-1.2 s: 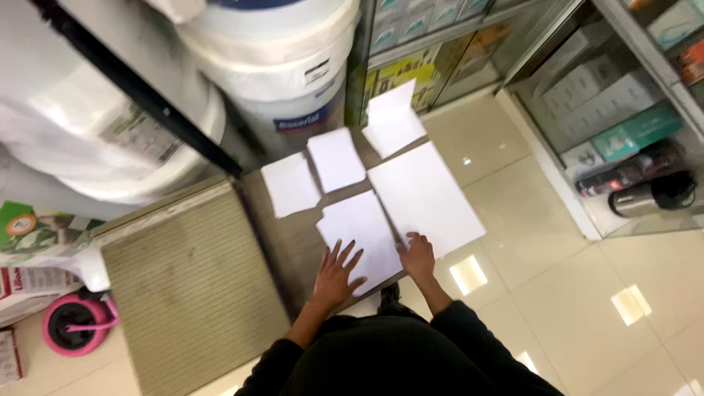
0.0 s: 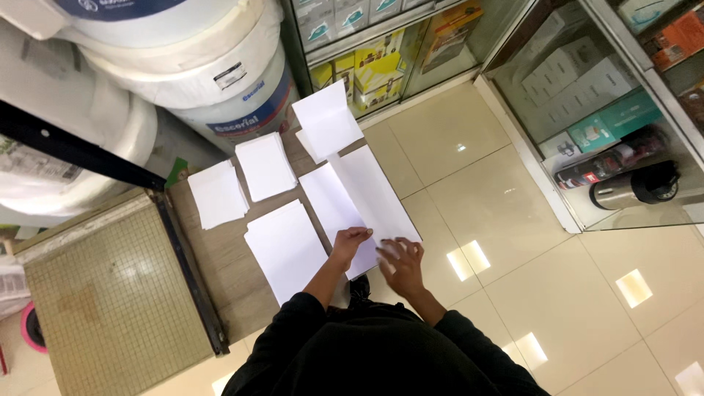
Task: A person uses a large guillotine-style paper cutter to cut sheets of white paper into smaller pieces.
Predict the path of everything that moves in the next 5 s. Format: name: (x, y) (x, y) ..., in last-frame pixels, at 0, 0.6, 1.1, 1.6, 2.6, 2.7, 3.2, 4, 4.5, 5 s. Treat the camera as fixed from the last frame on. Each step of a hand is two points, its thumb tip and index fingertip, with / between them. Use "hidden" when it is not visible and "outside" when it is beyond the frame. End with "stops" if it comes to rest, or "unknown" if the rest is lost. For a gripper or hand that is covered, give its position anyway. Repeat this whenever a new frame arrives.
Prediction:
large white paper sheets: (354, 205) (351, 206) (348, 202) (349, 202) (350, 206) (350, 207) (350, 208) (349, 206) (336, 191) (185, 248)
left hand: (374, 229)/(371, 229) (373, 230)/(370, 228) (370, 224)/(369, 223) (374, 230)/(372, 226) (372, 232)/(372, 231) (372, 233)/(372, 233) (368, 234)/(368, 236) (374, 232)/(371, 235) (343, 227)/(322, 195) (99, 285)/(84, 277)
right hand: (379, 259)/(375, 254) (382, 250)/(377, 249) (375, 245)/(382, 221) (372, 249)/(379, 223) (389, 238)/(404, 221) (395, 242)/(412, 225) (401, 242)/(410, 232) (376, 251)/(376, 251) (386, 228)/(381, 222) (243, 239)/(244, 226)

